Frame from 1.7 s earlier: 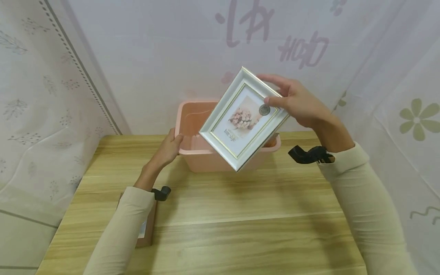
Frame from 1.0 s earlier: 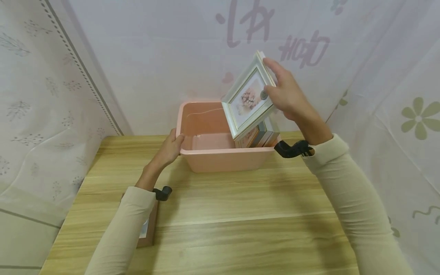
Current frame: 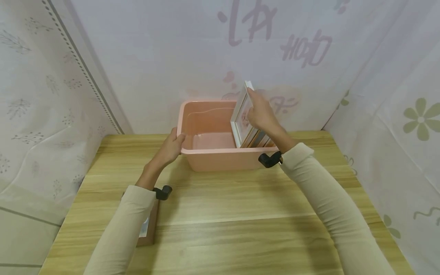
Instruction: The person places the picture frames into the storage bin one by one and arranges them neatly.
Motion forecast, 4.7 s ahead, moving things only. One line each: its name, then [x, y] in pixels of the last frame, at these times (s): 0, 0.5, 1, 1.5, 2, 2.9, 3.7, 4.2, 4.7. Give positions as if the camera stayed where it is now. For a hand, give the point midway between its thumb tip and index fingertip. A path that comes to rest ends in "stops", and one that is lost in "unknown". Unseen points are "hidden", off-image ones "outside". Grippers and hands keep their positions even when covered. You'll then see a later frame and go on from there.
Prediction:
white picture frame with flower print: [243, 115] [240, 121] [237, 124] [237, 124] [239, 124] stops
left hand: [178, 130] [178, 130] [178, 131] [179, 131] [178, 131] [179, 131] [168, 137] [148, 160] [145, 189]
right hand: [247, 97] [241, 106] [235, 112] [235, 114] [240, 116] [255, 124] unknown

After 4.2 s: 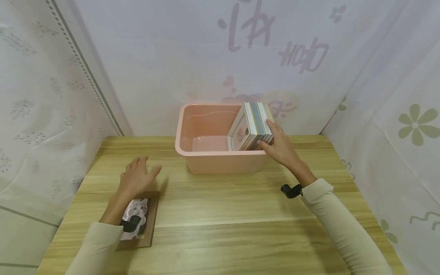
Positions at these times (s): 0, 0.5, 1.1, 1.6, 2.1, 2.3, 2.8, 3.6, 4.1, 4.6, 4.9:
brown wooden picture frame: [136, 219] [136, 219] [136, 220] [138, 205] [140, 175] [142, 163] [155, 138] [187, 114] [203, 108] [215, 116] [219, 123]
left hand: [147, 162] [143, 190] [144, 198] [144, 185] [143, 155] [143, 145] [156, 117] [188, 99] [205, 95] [214, 108] [222, 114]

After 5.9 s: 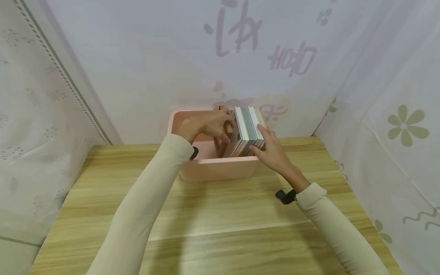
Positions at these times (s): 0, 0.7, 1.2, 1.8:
left hand: [228, 136] [224, 140] [223, 144] [226, 142]

